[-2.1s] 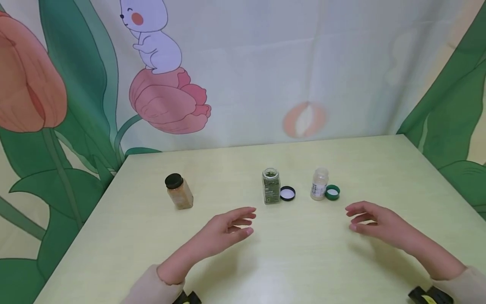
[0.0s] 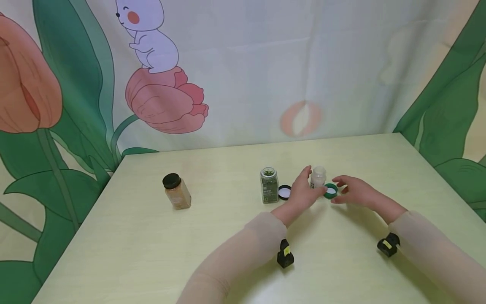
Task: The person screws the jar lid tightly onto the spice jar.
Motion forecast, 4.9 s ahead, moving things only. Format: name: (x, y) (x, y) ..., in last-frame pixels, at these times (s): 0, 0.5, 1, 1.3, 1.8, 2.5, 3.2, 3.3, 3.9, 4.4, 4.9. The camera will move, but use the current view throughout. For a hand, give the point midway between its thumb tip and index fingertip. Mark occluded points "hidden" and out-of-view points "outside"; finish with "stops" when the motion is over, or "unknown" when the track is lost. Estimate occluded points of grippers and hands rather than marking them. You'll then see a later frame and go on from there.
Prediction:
small clear spice jar: (317, 179) (318, 180) (318, 180) (318, 180) (319, 181) (317, 188) (309, 195) (308, 196) (301, 201) (295, 205) (286, 207)
green jar lid: (330, 190) (331, 190) (331, 191) (331, 191) (331, 190) (332, 189) (331, 191) (330, 193) (328, 198) (321, 203) (312, 201)
left hand: (305, 173) (306, 175) (306, 177) (307, 177) (307, 179) (306, 185) (299, 192) (298, 194) (292, 201) (287, 204) (279, 205)
right hand: (316, 187) (315, 187) (316, 188) (315, 188) (316, 187) (317, 186) (315, 189) (314, 190) (311, 195) (305, 200) (296, 198)

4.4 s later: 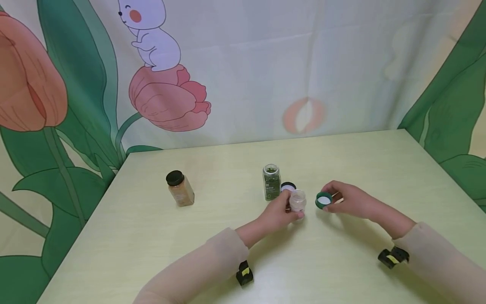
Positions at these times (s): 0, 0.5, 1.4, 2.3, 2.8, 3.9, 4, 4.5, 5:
small clear spice jar: (298, 203) (288, 205) (275, 206) stops
green jar lid: (323, 200) (314, 198) (297, 199) (289, 198) (289, 197) (288, 194) (288, 194) (286, 191) (281, 191)
left hand: (289, 201) (281, 202) (270, 203) stops
right hand: (308, 197) (298, 196) (283, 196) (276, 195) (276, 194) (275, 192) (274, 192) (270, 191) (267, 191)

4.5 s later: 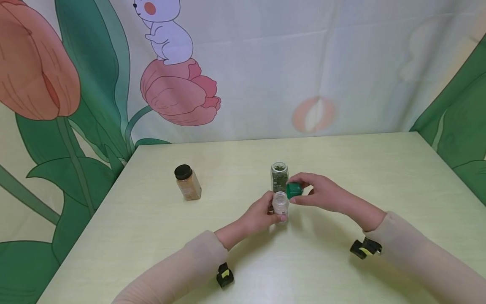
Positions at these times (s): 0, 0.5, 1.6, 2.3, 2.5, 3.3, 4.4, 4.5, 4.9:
green jar lid: (294, 190) (289, 189) (282, 192) (281, 195) stops
right hand: (278, 189) (276, 189) (269, 193) (269, 196) (269, 196) (270, 192) stops

